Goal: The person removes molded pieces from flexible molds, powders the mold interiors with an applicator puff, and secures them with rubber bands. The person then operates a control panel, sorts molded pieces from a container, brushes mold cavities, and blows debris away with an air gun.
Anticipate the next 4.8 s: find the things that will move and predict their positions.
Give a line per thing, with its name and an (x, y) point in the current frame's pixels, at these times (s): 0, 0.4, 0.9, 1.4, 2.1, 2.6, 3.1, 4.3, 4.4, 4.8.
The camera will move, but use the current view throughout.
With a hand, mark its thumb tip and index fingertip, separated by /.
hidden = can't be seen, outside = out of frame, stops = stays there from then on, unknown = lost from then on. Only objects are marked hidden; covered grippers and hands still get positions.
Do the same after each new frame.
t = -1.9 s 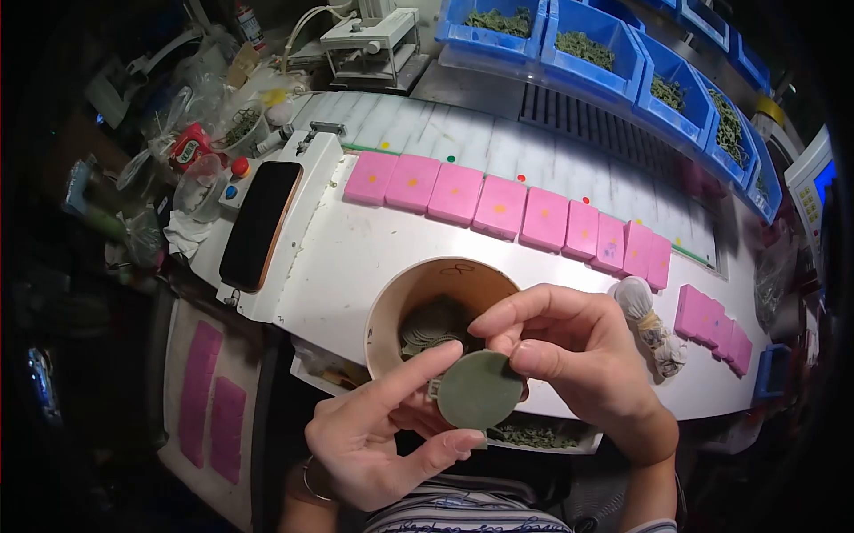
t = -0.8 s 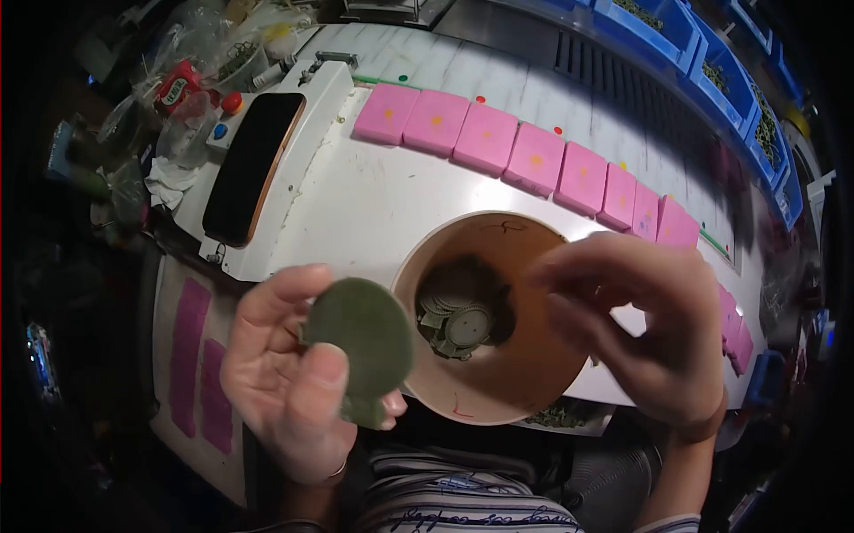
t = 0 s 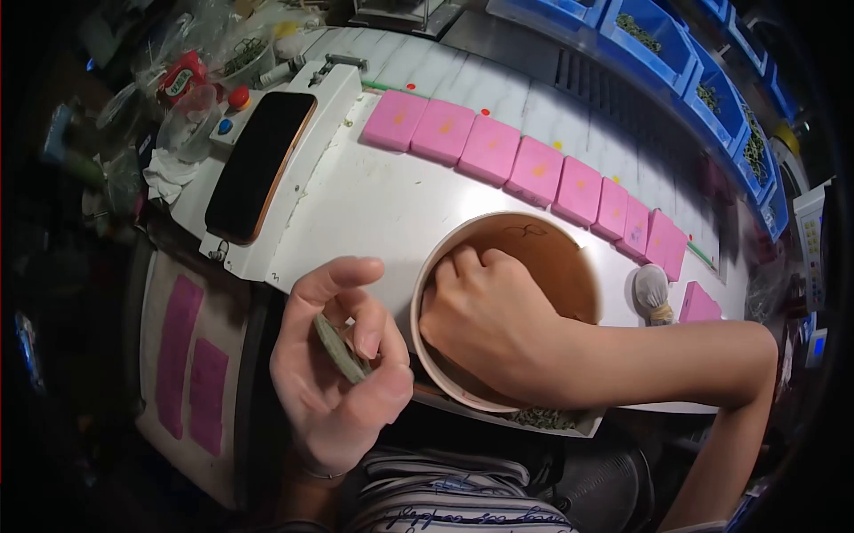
round green wax disc: (340, 348) (344, 358) (357, 380) (344, 381) (403, 408) (420, 414) (416, 410) hidden hidden hidden
round green wax disc: hidden hidden hidden (460, 340) (554, 360) (559, 345) (534, 341) (107, 428) (127, 463) (185, 524)
left hand: (404, 375)/(363, 257) (397, 360)/(394, 284) (417, 352)/(427, 317) (406, 356)/(411, 319) (495, 384)/(504, 320) (537, 414)/(524, 300) (529, 386)/(512, 344) (101, 430)/(101, 423) (123, 466)/(123, 463) (184, 523)/(190, 520)
right hand: (464, 320)/(464, 303) (458, 316)/(461, 304) (462, 322)/(466, 315) (483, 311)/(474, 289) (585, 404)/(559, 359) (539, 402)/(553, 353) (573, 404)/(605, 349) (671, 243)/(626, 232) (708, 302)/(669, 273) (681, 402)/(650, 363)

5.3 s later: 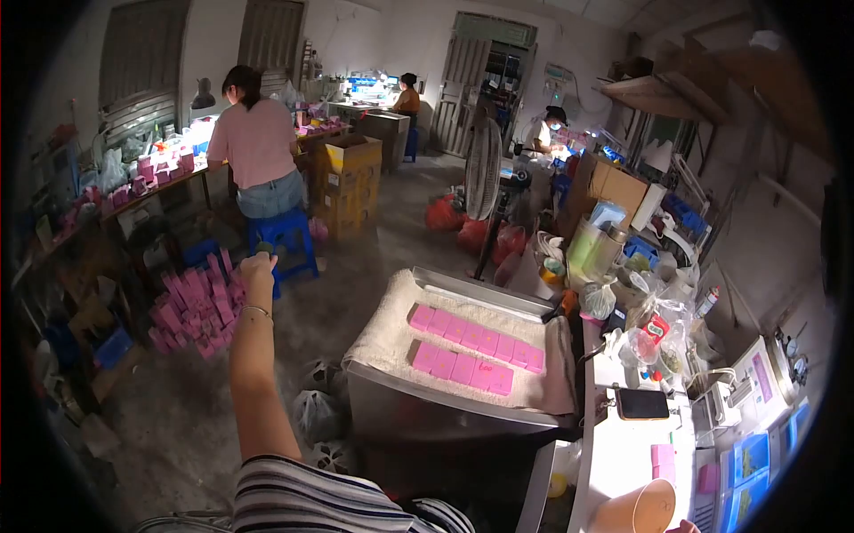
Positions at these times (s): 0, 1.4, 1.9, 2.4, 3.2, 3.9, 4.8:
round green wax disc: (264, 249) (260, 224) (269, 221) hidden hidden hidden hidden
large tan paper cup: (638, 510) (638, 510) (638, 510) (638, 510) (674, 372) (645, 353) (633, 357)
left hand: (264, 253)/(263, 257) (262, 221)/(259, 225) (268, 215)/(261, 221) (398, 196)/(407, 194) (673, 396)/(674, 393) (687, 385)/(690, 381) (667, 502)/(683, 466)
right hand: (686, 527)/(683, 524) (661, 526)/(660, 520) (638, 531)/outside outside outside outside outside

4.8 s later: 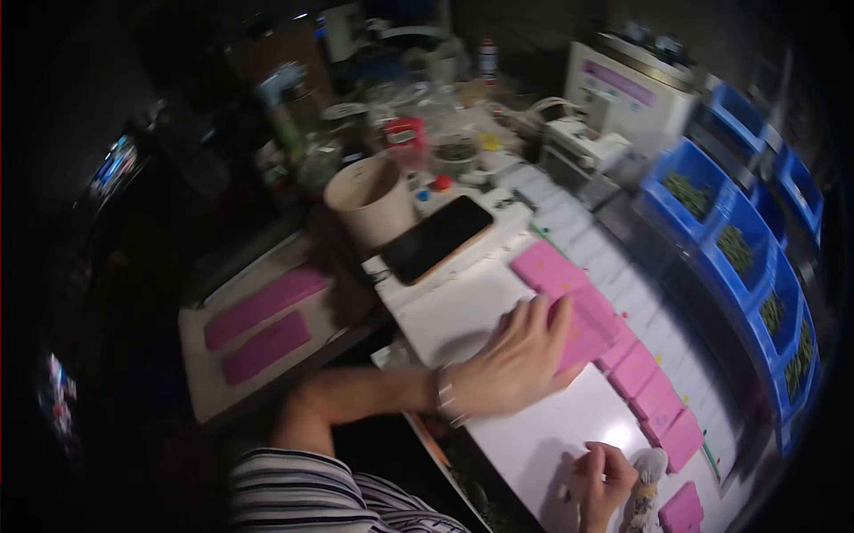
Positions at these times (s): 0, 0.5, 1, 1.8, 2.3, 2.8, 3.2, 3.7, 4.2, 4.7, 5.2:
pair of pink rubber molds: (582, 330) (319, 300) (338, 308) hidden hidden (327, 309) stops
row of four pink molds: (259, 353) (259, 353) (259, 353) (259, 353) (259, 353) (259, 353) (260, 353) (288, 343) (555, 376) stops
pink mold with blue leaf cavity: (296, 329) (296, 329) (296, 329) (296, 329) (296, 329) (296, 329) (297, 327) (351, 336) (600, 427) (595, 458) (594, 475)
left hand: (575, 365)/(559, 294) (332, 307)/(297, 290) (347, 328)/(320, 281) (380, 336)/(392, 333) (408, 361)/(416, 353) (241, 380)/(213, 341) (250, 377)/(233, 337) (271, 378)/(260, 318) (520, 388)/(557, 336) (588, 464)/(595, 440) (613, 464)/(608, 484)

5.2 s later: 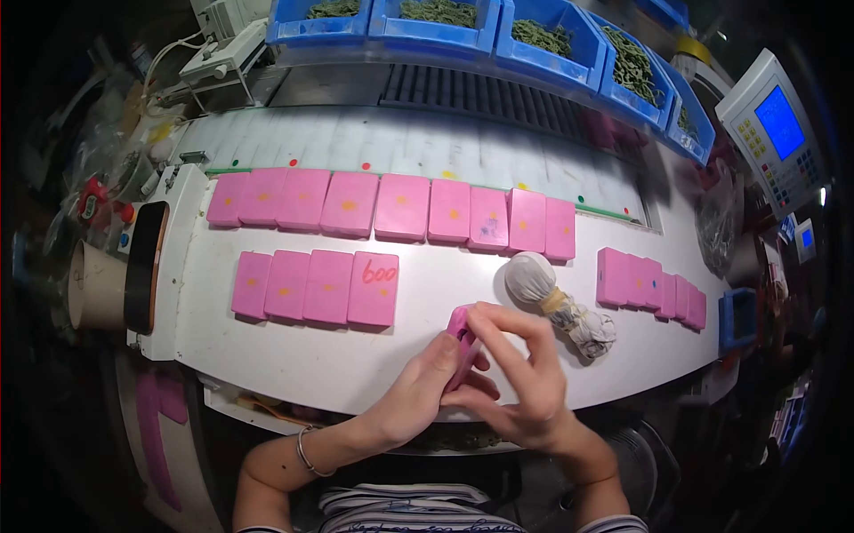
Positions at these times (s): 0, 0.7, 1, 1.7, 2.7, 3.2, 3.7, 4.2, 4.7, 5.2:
pink mold with blue leaf cavity: (460, 346) (422, 360) (431, 369) (439, 371) (436, 404) (487, 439) (428, 395) (434, 383) (195, 408) (155, 435)
green wax leaf sprig: hidden (428, 325) (448, 339) (452, 350) (506, 375) hidden hidden hidden hidden hidden
left hand: (449, 334)/(483, 346) (387, 298)/(455, 326) (404, 308)/(465, 349) (415, 307)/(471, 362) (466, 378)/(475, 366) (500, 388)/(490, 405) (440, 347)/(440, 349) (385, 312)/(466, 344) (155, 383)/(199, 361) (133, 435)/(144, 403)
right hand: (463, 379)/(479, 315) (474, 362)/(465, 332) (470, 335)/(469, 316) (460, 359)/(462, 343) (494, 389)/(491, 374) (533, 419)/(536, 396) (739, 304)/(745, 301) (508, 360)/(478, 334) (377, 453)/(340, 438) (267, 437)/(264, 427)

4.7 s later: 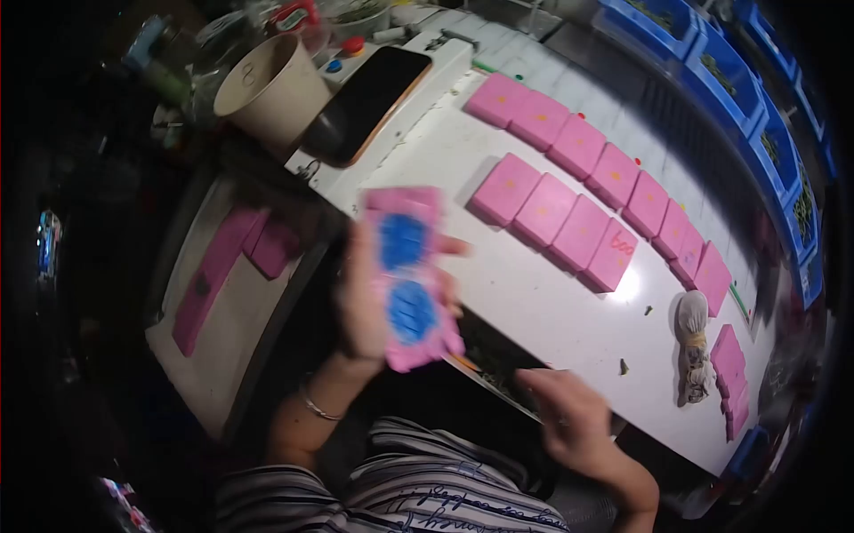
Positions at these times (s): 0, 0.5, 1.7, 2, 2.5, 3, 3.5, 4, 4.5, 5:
pink mold with blue leaf cavity: (407, 277) (262, 278) (218, 244) (207, 244) (200, 248) (223, 239) (218, 255) (240, 244) (249, 260) (246, 249)
orange toothbrush: (462, 361) (371, 313) (245, 237) (220, 260) (250, 237) (232, 240) (225, 186) (223, 240) (210, 254) (235, 237)
left hand: (358, 223)/(440, 228) (217, 265)/(258, 238) (184, 229)/(210, 218) (174, 231)/(198, 228) (170, 243)/(194, 227) (186, 221)/(217, 211) (192, 229)/(221, 222) (205, 218)/(239, 214) (199, 236)/(251, 222) (212, 222)/(256, 217)
right hand: (545, 400)/(531, 373) (402, 339)/(400, 327) (280, 243)/(265, 239) (264, 270)/(238, 259) (280, 269)/(258, 253) (275, 260)/(254, 236) (262, 229)/(240, 200) (273, 267)/(237, 228) (279, 261)/(221, 232) (301, 252)/(250, 217)

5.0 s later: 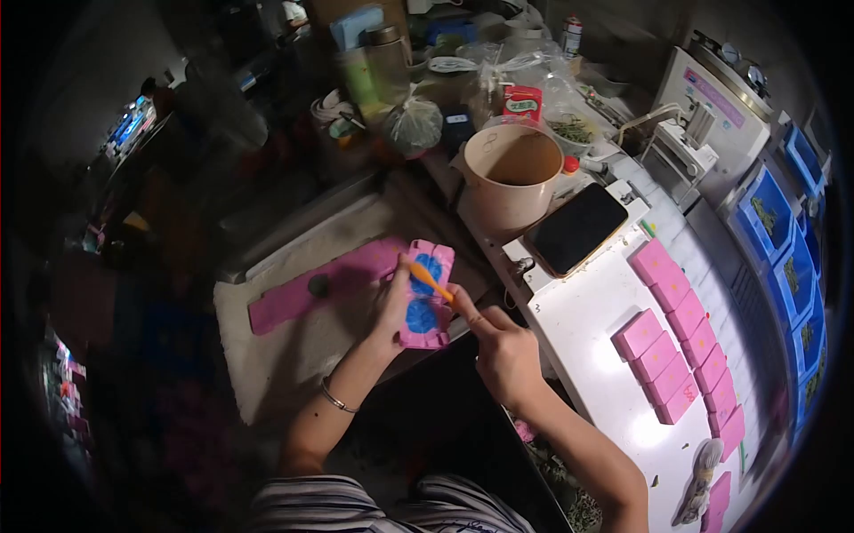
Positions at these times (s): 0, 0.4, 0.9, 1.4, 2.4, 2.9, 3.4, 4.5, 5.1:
pink mold with blue leaf cavity: (426, 294) (379, 331) (282, 315) (316, 306) (348, 229) (372, 184) (356, 131) (289, 248) (303, 249)
orange toothbrush: (434, 284) (524, 342) (525, 418) (527, 421) (548, 435) stops
orange air blow gun: hidden hidden hidden hidden (382, 149) (382, 149) (368, 121) (282, 227) (346, 230)
left hand: (405, 254)/(446, 271) (374, 279)/(382, 294) (330, 285)/(319, 283) (333, 265)/(329, 265) (340, 192)/(349, 202) (367, 151)/(356, 156) (339, 96)/(347, 113) (246, 222)/(288, 216) (277, 220)/(311, 221)
right hand: (496, 327)/(472, 281) (548, 400)/(541, 353) (560, 453)/(564, 424) (557, 463)/(558, 435) (527, 196)/(528, 194) (522, 209)/(525, 187) (479, 244)/(476, 215) (296, 264)/(302, 261) (335, 263)/(350, 259)

